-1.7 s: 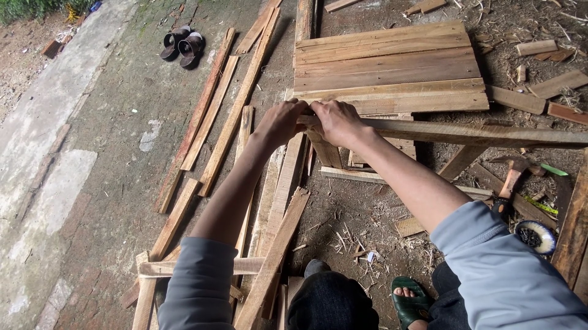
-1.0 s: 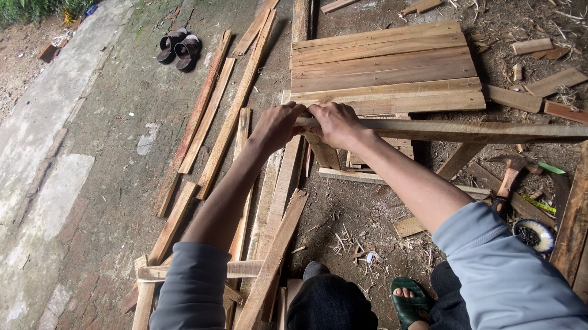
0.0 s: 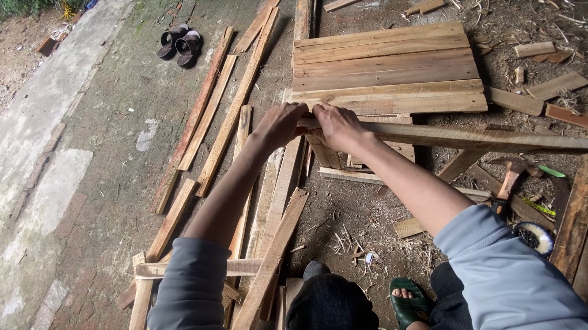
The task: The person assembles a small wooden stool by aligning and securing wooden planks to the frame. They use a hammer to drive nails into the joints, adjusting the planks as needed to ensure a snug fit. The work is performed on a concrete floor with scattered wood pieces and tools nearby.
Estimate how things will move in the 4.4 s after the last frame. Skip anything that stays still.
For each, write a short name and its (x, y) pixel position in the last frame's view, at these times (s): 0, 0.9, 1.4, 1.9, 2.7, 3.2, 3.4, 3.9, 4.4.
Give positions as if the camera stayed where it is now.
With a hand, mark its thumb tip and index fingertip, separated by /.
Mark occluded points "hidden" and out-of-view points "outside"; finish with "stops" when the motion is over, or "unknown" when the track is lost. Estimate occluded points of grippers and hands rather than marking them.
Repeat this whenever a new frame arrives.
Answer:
long brown wooden plank: (270, 260) (270, 260) (270, 260) (270, 260) (270, 260) (270, 260) (270, 260) (257, 267) (251, 275)
wooden stool frame: (439, 136) (438, 133) (441, 134) (458, 133) (447, 132) (422, 133) (416, 130) (411, 131) (419, 132)
left hand: (305, 134)/(303, 119) (303, 130)/(303, 116) (304, 131)/(300, 116) (303, 130)/(305, 105) outside (288, 204)/(278, 178) (279, 241)/(266, 223) (283, 250)/(266, 230) (273, 247)/(271, 220)

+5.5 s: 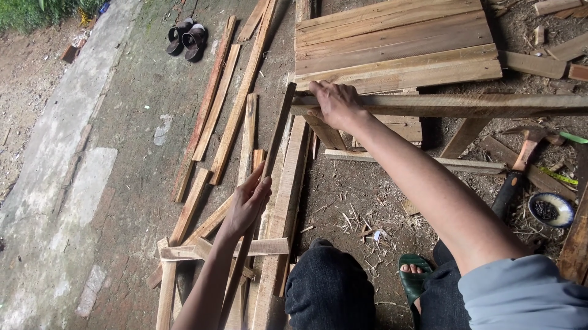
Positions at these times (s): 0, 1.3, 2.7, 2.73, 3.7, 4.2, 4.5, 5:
long brown wooden plank: (255, 209) (268, 230) (229, 249) (226, 250) (241, 250) (249, 246) (245, 246) (243, 246)
wooden stool frame: (436, 105) (445, 106) (440, 109) (438, 110) (435, 120) (439, 118) stops
left hand: (268, 180)/(264, 164) (293, 185)/(267, 163) (302, 181)/(285, 164) (301, 179)/(288, 166) (297, 112)/(288, 98) (293, 109)/(286, 99) stops
right hand: (318, 112)/(315, 97) (311, 112)/(309, 96) (312, 102)/(287, 85) (312, 104)/(287, 86) (314, 109)/(283, 94) (313, 113)/(292, 94) (306, 114)/(292, 96) (308, 102)/(297, 101)

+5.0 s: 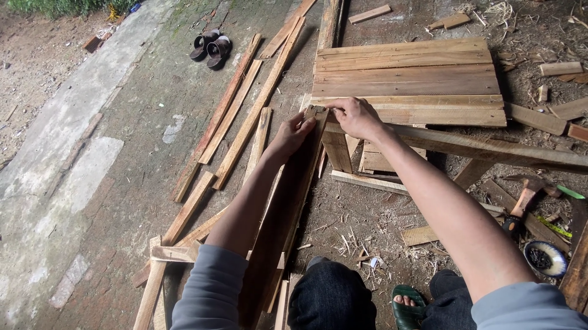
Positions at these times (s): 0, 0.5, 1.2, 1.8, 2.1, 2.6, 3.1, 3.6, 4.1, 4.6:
long brown wooden plank: (280, 223) (280, 219) (275, 218) (280, 221) (280, 220) (281, 220) (290, 220) (293, 222) stops
right hand: (335, 114)/(324, 111) (327, 104)/(328, 107) (320, 107)/(323, 109) (328, 105)/(330, 111) (320, 104)/(322, 116) (320, 107)/(319, 112) (319, 110)/(318, 110) (318, 106)/(317, 106) stops

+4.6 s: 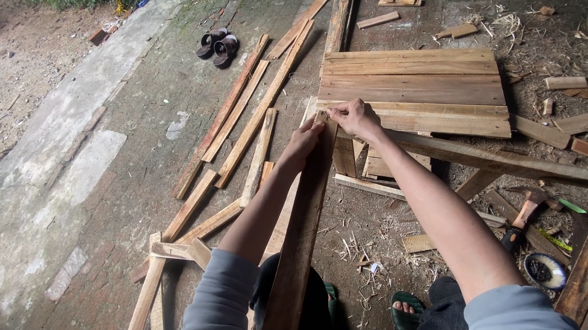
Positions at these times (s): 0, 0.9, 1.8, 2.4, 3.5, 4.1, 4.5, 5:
long brown wooden plank: (303, 223) (303, 225) (300, 227) (289, 224) stops
right hand: (328, 108)/(326, 108) (328, 109)/(326, 110) (340, 117)/(330, 116) (348, 136)/(338, 117) (347, 139)/(341, 123) (349, 141)/(342, 122) (346, 139)/(341, 121) (346, 136)/(342, 119)

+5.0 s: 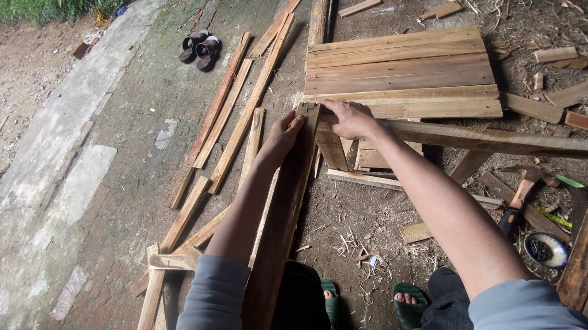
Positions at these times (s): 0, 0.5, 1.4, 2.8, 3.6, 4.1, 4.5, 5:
long brown wooden plank: (278, 218) (279, 221) (280, 223) (278, 227) (289, 203) (294, 202) (284, 228) (281, 241)
wooden stool frame: (449, 136) (448, 138) (439, 133) (478, 146) stops
claw hammer: (516, 204) (516, 204) (516, 204) (516, 204) (516, 204) (516, 204) (528, 224) outside
left hand: (303, 116)/(300, 111) (305, 116)/(301, 113) (323, 141)/(286, 115) (319, 147)/(294, 135) (326, 157)/(299, 139) (331, 158)/(303, 141) (324, 165)/(301, 153) (325, 159)/(298, 147)
right hand: (327, 127)/(322, 111) (324, 126)/(308, 96) (321, 118)/(300, 101) (481, 139)/(476, 117) (545, 294)/(554, 301) (507, 260)/(521, 264) (495, 256)/(524, 257) (574, 237)/(582, 249)

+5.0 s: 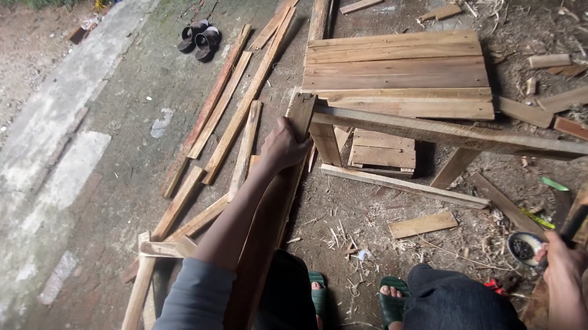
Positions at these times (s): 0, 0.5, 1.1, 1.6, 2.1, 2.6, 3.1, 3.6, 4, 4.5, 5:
long brown wooden plank: (268, 215) (277, 218) (292, 214) (295, 210) stops
claw hammer: (574, 220) outside (384, 117) (378, 109) (380, 104) (377, 98) (385, 88) (375, 97) (380, 109) (375, 104) (381, 98)
left hand: (313, 139)/(288, 127) (314, 138)/(293, 125) (324, 136)/(305, 124) (327, 134)/(306, 123) (328, 132)/(306, 122) (330, 133)/(308, 122) (328, 133)/(301, 116) (329, 133)/(300, 116) (327, 133)/(305, 120) (329, 137)/(309, 125) (329, 139)/(308, 126)
right hand: (546, 226)/(553, 237) outside (364, 126)/(351, 91) (361, 115)/(346, 82) (365, 112)/(348, 76) (361, 110)/(345, 72) (354, 107)/(349, 49) (346, 115)/(340, 62) (354, 121)/(346, 72) (356, 117)/(341, 73) (356, 113)/(344, 66)

